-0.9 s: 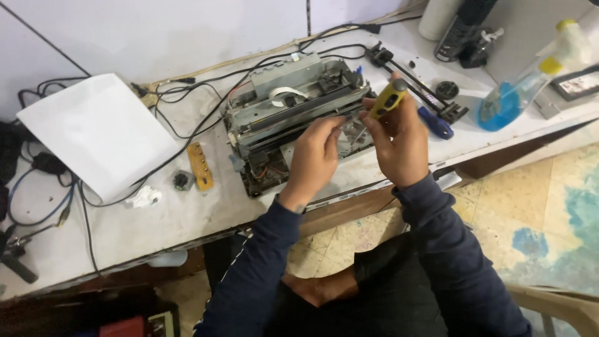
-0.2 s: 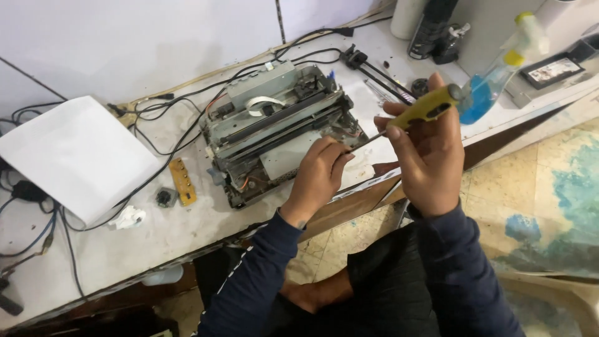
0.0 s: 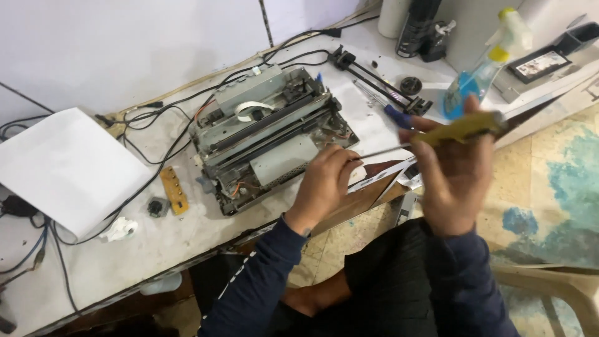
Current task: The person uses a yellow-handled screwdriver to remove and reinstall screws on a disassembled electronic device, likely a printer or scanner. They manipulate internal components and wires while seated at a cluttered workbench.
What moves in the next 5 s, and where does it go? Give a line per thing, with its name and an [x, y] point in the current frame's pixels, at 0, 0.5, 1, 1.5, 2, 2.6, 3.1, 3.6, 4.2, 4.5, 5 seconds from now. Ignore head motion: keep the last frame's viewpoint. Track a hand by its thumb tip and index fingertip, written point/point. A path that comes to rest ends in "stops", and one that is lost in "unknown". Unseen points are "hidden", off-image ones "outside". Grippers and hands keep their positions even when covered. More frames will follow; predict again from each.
yellow-handled screwdriver: [440, 136] [598, 213] [564, 223] [414, 166] [338, 143] [307, 144] stops
left hand: [357, 164]/[357, 159] [393, 141]/[397, 140] [397, 137]/[401, 125] [320, 261]/[310, 271] [308, 273]/[308, 250] [211, 211]/[208, 211] [217, 195]/[220, 202] stops
right hand: [422, 144]/[471, 100] [572, 218]/[593, 210] [526, 238]/[578, 216] [418, 193]/[433, 170] [361, 150]/[371, 130] [360, 141]/[364, 131] [343, 132]/[349, 134] stops

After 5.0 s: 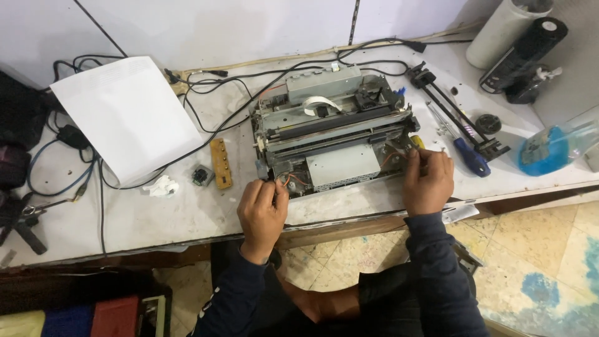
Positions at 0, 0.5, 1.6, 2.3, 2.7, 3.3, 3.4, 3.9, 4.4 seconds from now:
disassembled printer chassis: [335, 132] [335, 132] [335, 132] [335, 132] [335, 132] [335, 132] [337, 137] [332, 160] [331, 165]
left hand: [275, 181]/[278, 194] [255, 202]/[250, 197] [246, 183]/[229, 159] [241, 101]/[255, 95] [242, 87]/[236, 110] [247, 88]/[255, 99] [248, 91]/[255, 119] [246, 117]/[232, 146] [234, 142]/[229, 179]
right hand: [417, 152]/[419, 158] [422, 182]/[430, 175] [375, 246]/[378, 230] [306, 262]/[310, 235] [310, 246]/[317, 216] [302, 251]/[311, 219] [301, 252]/[311, 219] [306, 276]/[323, 233] [307, 296]/[315, 247]

